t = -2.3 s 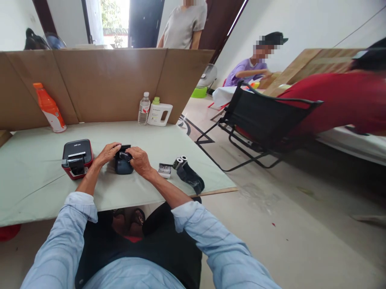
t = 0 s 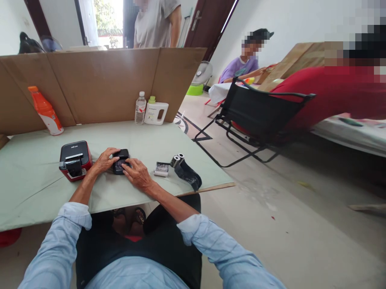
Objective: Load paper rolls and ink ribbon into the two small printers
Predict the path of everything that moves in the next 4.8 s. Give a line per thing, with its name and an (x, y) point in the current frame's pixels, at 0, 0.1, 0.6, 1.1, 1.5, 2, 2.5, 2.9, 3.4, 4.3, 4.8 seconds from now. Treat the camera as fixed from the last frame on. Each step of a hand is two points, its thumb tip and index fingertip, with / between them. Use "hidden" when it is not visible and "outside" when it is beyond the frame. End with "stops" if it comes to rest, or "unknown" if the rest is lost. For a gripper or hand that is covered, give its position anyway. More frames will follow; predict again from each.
small dark blue printer: (120, 162) (120, 162) (121, 163) (121, 162) (121, 159) (122, 156) (148, 140) (153, 140) (151, 141) stops
small white paper roll: (162, 169) (162, 169) (162, 169) (162, 169) (162, 169) (162, 169) (162, 169) (155, 161) (153, 161) (155, 165) (155, 165)
left hand: (118, 158)/(120, 151) (118, 158)/(120, 152) (116, 156)/(119, 151) (114, 162)/(118, 152) (118, 172)/(118, 147) (120, 168)/(119, 144) (146, 152)/(144, 130) (151, 151)/(148, 130) (146, 150)/(142, 131) (150, 151)/(148, 136) (151, 154)/(151, 136)
right hand: (124, 171)/(121, 166) (123, 172)/(121, 166) (126, 159)/(123, 151) (122, 168)/(125, 151) (120, 171)/(125, 149) (123, 165)/(127, 147) (147, 169)/(144, 162) (152, 168)/(150, 158) (148, 168)/(150, 156) (149, 149)/(155, 139) (154, 146)/(156, 142)

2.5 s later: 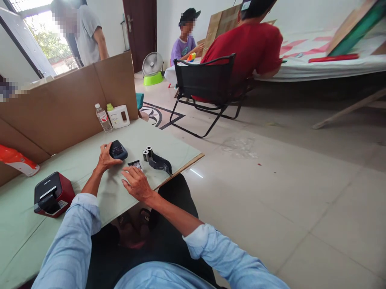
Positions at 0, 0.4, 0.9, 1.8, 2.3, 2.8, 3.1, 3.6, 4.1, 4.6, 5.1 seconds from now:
red and black printer: (54, 195) (54, 195) (54, 195) (54, 195) (54, 195) (54, 195) (54, 195) (54, 195) (54, 195) (56, 202) (70, 193)
black ribbon roll with white-tipped strip: (49, 204) (49, 204) (49, 204) (49, 204) (49, 204) (49, 204) (49, 204) (49, 204) (49, 204) (49, 204) (67, 202)
left hand: (121, 162)/(112, 143) (125, 159)/(116, 141) (120, 161)/(110, 144) (125, 159)/(119, 146) (127, 161)/(122, 145) (127, 161)/(123, 147) (127, 161)/(123, 147) (129, 162)/(118, 146) (121, 168)/(119, 154) (48, 205)/(41, 203) (75, 208)/(63, 193)
right hand: (123, 179)/(119, 173) (131, 175)/(126, 167) (127, 176)/(125, 165) (123, 158)/(126, 146) (126, 154)/(127, 149) (122, 154)/(124, 144) (122, 154)/(124, 146) (125, 153)/(128, 153) (120, 160)/(120, 163) (86, 204)/(82, 188) (82, 203)/(76, 188)

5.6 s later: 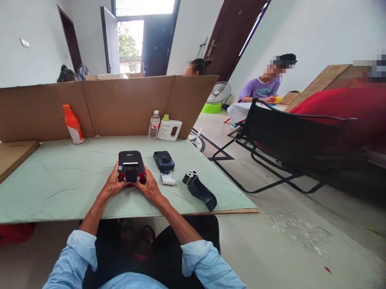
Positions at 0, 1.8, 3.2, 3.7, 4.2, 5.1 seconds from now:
left hand: (131, 182)/(122, 161) (121, 172)/(121, 164) (122, 173)/(122, 166) (122, 172)/(121, 165) (122, 170)/(120, 163) (123, 173)/(123, 168)

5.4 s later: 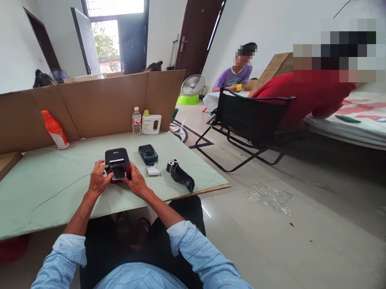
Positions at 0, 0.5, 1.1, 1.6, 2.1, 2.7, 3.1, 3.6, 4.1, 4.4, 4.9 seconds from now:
black ribbon roll with white-tipped strip: (118, 171) (119, 171) (118, 171) (118, 171) (117, 169) (118, 165) (118, 167) (121, 168) (122, 169) (120, 167) (118, 153)
left hand: (111, 173)/(110, 168) (111, 173)/(110, 168) (110, 173)/(109, 168) (110, 173)/(108, 169) (110, 171)/(112, 158) (115, 169)/(118, 162) (111, 162)/(114, 155) (110, 156)/(112, 150) (111, 158)/(111, 150) (111, 161)/(112, 150) (111, 161)/(113, 153)
right hand: (121, 177)/(127, 160) (121, 177)/(127, 160) (120, 177)/(126, 160) (121, 177)/(126, 160) (119, 176)/(126, 160) (122, 172)/(127, 157) (123, 165)/(118, 164) (124, 165)/(119, 164) (124, 166)/(119, 163) (123, 165)/(117, 164) (117, 150)/(117, 154)

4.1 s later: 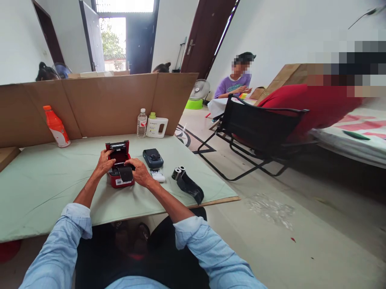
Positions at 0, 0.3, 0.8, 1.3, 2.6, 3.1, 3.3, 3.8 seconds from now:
red and black printer: (120, 166) (121, 167) (122, 170) (122, 170) (121, 165) (121, 156) stops
black ribbon roll with white-tipped strip: (125, 173) (122, 170) (122, 156) (124, 153) (149, 170) (163, 180) (178, 175) (210, 151)
left hand: (114, 160)/(115, 151) (114, 164)/(115, 151) (114, 164)/(116, 156) (124, 165)/(123, 161) (120, 165)/(120, 161) (149, 180)/(151, 171) (172, 183)/(173, 177) (185, 149)/(190, 149)
right hand: (128, 170)/(122, 166) (127, 168)/(121, 168) (122, 153)/(122, 157) (124, 147)/(125, 152) (148, 165)/(150, 168) (165, 175)/(165, 178) (181, 169)/(181, 172) (229, 154)/(223, 155)

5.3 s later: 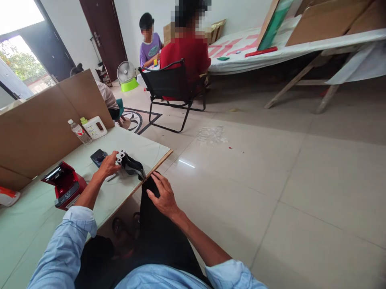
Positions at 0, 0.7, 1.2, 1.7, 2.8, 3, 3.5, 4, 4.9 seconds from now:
black ribbon roll with white core: (127, 165) (124, 174) (95, 204) (76, 214) (92, 252) (95, 254) (96, 254) (95, 249) (96, 252)
left hand: (118, 166)/(120, 154) (115, 175)/(119, 168) (85, 200)/(88, 193) (66, 223)/(74, 212) (84, 273)/(80, 237) (81, 276)/(86, 247) (91, 274)/(84, 236) (95, 271)/(79, 227) (86, 269)/(86, 236)
right hand: (149, 189)/(149, 174) (127, 199)/(127, 192) (92, 200)/(88, 200) (74, 211)/(77, 210) (80, 265)/(78, 261) (83, 269)/(87, 267) (80, 267)/(78, 265) (79, 264)/(78, 264) (79, 267)/(85, 262)

